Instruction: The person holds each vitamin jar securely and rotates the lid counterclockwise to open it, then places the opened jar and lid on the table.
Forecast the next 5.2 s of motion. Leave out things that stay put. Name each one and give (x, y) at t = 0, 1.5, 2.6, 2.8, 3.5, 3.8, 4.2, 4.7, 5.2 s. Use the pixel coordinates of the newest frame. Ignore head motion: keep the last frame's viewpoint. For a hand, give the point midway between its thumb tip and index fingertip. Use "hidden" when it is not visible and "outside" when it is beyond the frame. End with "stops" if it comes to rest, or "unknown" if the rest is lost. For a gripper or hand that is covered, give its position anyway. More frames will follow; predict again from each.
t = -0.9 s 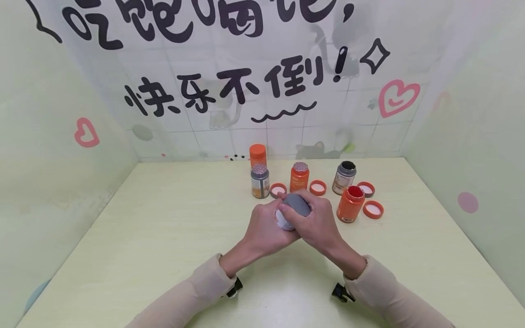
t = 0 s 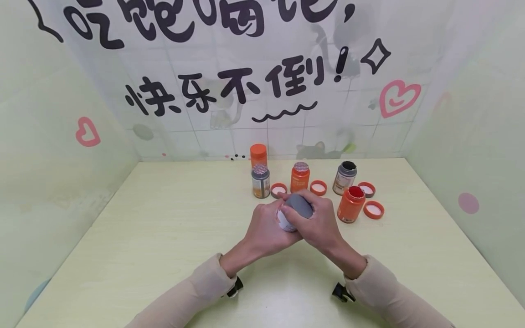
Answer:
left hand: (293, 219) (298, 221) (289, 213) (287, 213) (292, 216) (292, 216) (285, 212) stops

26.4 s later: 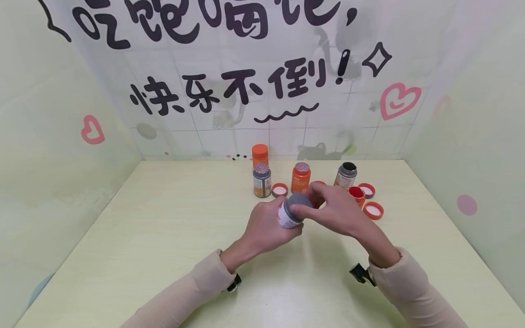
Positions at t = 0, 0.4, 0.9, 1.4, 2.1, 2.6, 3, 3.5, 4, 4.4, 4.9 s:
gray vitamin jar with white label: (286, 217) (287, 217) (288, 217) (287, 217) (288, 216) (287, 211) (287, 207) (289, 199) (302, 191) (307, 196) (306, 204)
gray lid with orange inside: (300, 204) (300, 204) (301, 204) (301, 203) (302, 204) (314, 194) (322, 187) (330, 183) (335, 180) stops
left hand: (289, 219) (289, 218) (289, 218) (289, 219) (289, 218) (290, 214) (295, 207) (300, 194) (304, 185) (308, 189) (306, 200)
right hand: (291, 206) (289, 205) (289, 201) (289, 205) (291, 206) (303, 196) (311, 190) (318, 185) (324, 181) stops

